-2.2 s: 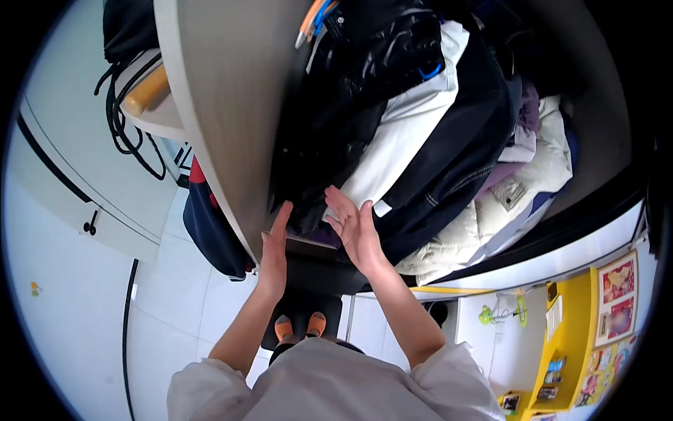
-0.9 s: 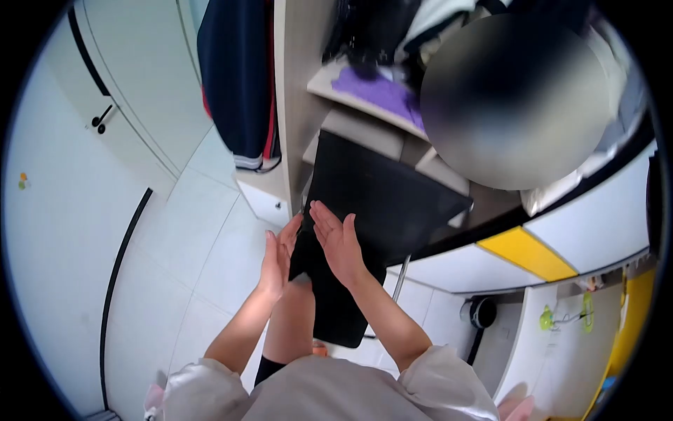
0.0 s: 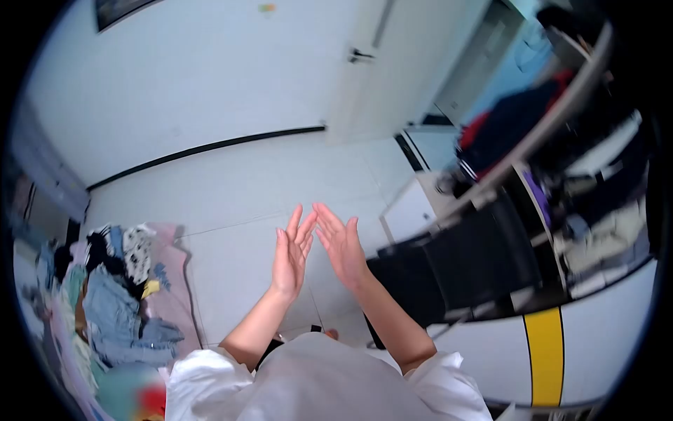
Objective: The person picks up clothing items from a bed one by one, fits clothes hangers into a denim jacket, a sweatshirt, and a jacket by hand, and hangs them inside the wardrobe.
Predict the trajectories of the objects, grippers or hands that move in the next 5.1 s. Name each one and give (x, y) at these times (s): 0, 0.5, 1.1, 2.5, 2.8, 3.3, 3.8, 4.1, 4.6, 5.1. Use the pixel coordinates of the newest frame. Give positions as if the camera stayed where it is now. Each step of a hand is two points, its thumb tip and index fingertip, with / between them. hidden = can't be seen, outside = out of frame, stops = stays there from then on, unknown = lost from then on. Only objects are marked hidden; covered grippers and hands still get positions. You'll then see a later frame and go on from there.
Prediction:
folded light blue jeans: (124, 321) (124, 321) (124, 321) (100, 295) (95, 259) (89, 260) (91, 267) stops
light blue denim jacket: (118, 355) (118, 355) (118, 355) (118, 355) (118, 355) (118, 355) (118, 355) (119, 344) (90, 345) (85, 351)
left hand: (277, 228)/(301, 208) (87, 293)/(93, 277) (89, 302)/(93, 297) (102, 313)/(107, 321) (92, 275)/(87, 282) (89, 277)/(82, 279) (94, 306)/(91, 308) (123, 343)/(125, 356) (94, 339)/(92, 336) (95, 356)/(93, 353)
right hand: (360, 215)/(320, 207) (97, 254)/(96, 267) (85, 291)/(91, 295) (79, 279)/(77, 269) (89, 238)/(86, 227) (87, 268)/(81, 262) (85, 304)/(81, 303) (102, 329)/(99, 329) (89, 339)/(94, 328) (79, 333)/(82, 341)

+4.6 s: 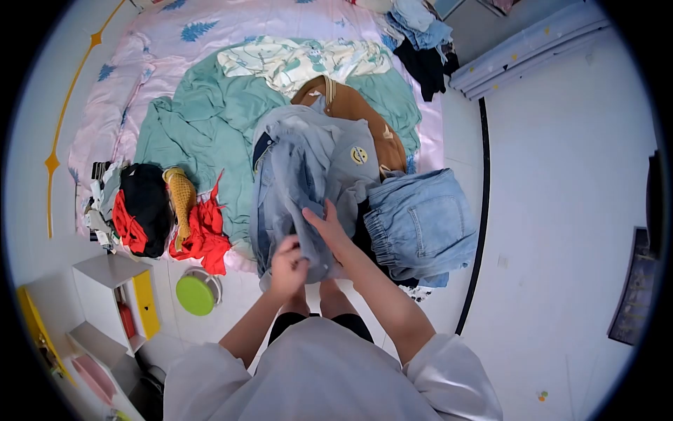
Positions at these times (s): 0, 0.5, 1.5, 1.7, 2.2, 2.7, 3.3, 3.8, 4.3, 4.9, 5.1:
light blue denim jacket: (292, 205) (288, 236) (252, 400) (242, 420) outside outside outside outside hidden hidden hidden
left hand: (305, 261)/(312, 252) (270, 299)/(276, 292) outside outside outside outside unknown
right hand: (303, 212)/(325, 199) (319, 304)/(300, 278) outside outside outside outside unknown

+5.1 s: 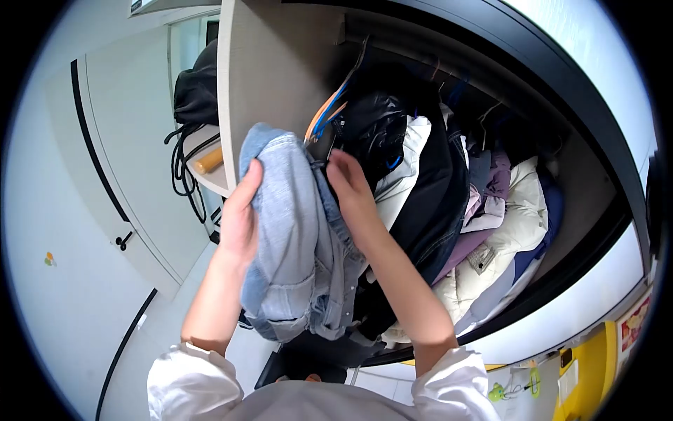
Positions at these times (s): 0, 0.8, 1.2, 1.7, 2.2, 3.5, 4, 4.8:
light blue denim jacket: (294, 237) (303, 228) (301, 225) (303, 235) (316, 247) (324, 310) (299, 309) (290, 310)
blue clothes hanger: (331, 114) (353, 101) (363, 100) (377, 160) (391, 251) (369, 314) (350, 297) (277, 282)
left hand: (252, 162)/(284, 154) (273, 134)/(305, 133) (272, 134)/(302, 132) (273, 145)/(304, 146) (295, 157)/(321, 159) (343, 304)/(343, 278) (295, 283)/(291, 272) (227, 284)/(216, 276)
right hand: (328, 168)/(333, 153) (342, 112)/(342, 116) (355, 104)/(353, 108) (357, 228)/(357, 226) (414, 281)/(408, 276) (371, 310)/(367, 301) (339, 338)/(342, 327) (352, 298)/(358, 287)

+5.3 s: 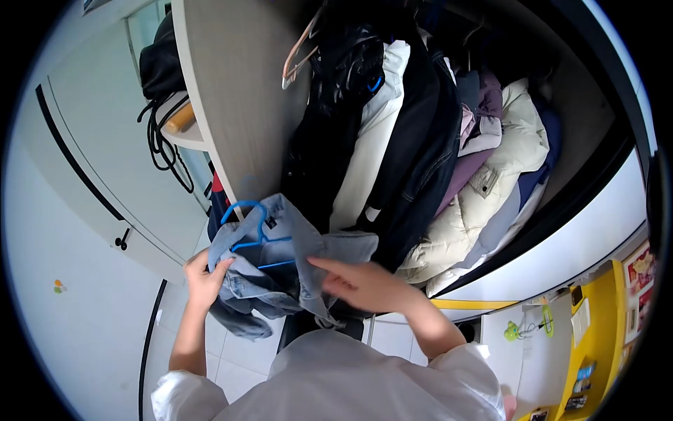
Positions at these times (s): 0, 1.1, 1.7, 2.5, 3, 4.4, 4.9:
light blue denim jacket: (279, 263) (346, 233) (345, 185) (342, 121) (338, 113) (371, 123) (374, 126)
blue clothes hanger: (261, 240) (377, 175) (328, 75) outside outside (346, 1) (346, 1)
left hand: (231, 259)/(222, 255) (315, 195)/(309, 155) (310, 146)/(304, 124) (336, 42)/(345, 38) (313, 74)/(315, 65) (340, 125)/(328, 114) (342, 129)/(331, 119)
right hand: (332, 286)/(319, 259) (445, 318)/(442, 270) (401, 206)/(385, 145) (357, 67)/(351, 36) (343, 45)/(338, 28) (322, 138)/(312, 121) (327, 158)/(325, 145)

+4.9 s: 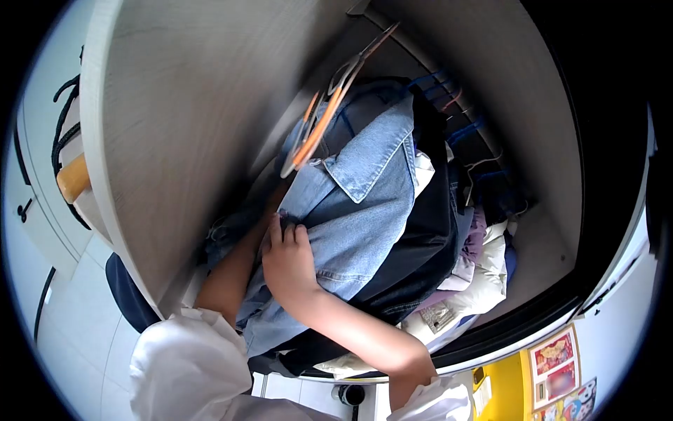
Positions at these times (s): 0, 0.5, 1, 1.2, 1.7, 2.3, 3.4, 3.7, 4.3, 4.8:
light blue denim jacket: (331, 216) (314, 215) (329, 217) (332, 216) (310, 219) (304, 232) (299, 217) (307, 208) (309, 203) (307, 201)
left hand: (287, 195)/(278, 177) (251, 210)/(250, 190) (265, 193)/(254, 177) (269, 204)/(262, 187) (244, 252)/(233, 232) (225, 245)/(221, 234) (242, 297)/(231, 276) (249, 265)/(247, 246) (237, 270)/(229, 254) (214, 266)/(210, 252)
right hand: (274, 255)/(275, 234) (278, 244)/(275, 220) (278, 253)/(275, 225) (277, 251)/(274, 223) (272, 244)/(272, 223) (306, 333)/(340, 309) (271, 267)/(308, 235) (232, 308)/(222, 289) (232, 291)/(230, 266) (230, 304)/(221, 280)

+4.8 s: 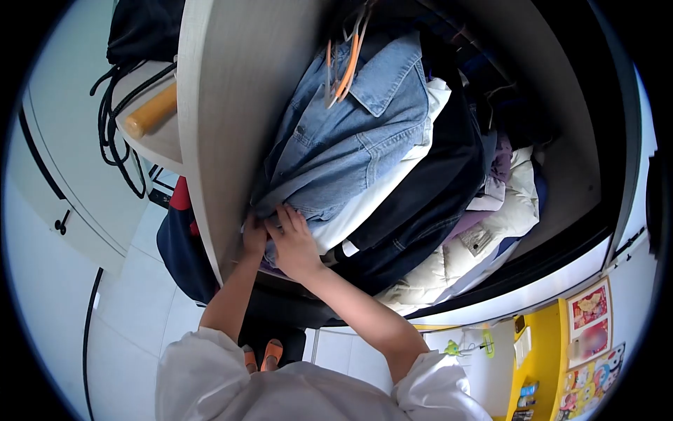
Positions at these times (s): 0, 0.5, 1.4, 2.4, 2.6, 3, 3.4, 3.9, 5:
light blue denim jacket: (342, 142) (336, 149) (322, 184) (322, 184) (322, 184) hidden hidden hidden hidden
left hand: (260, 218)/(255, 206) (260, 243)/(258, 218) (235, 293)/(255, 277) (260, 418)/(265, 402) outside/(254, 420) outside unknown
right hand: (279, 243)/(269, 220) (267, 248)/(260, 226) (298, 291)/(275, 275) (297, 402)/(276, 397) (280, 418)/(258, 414) outside unknown

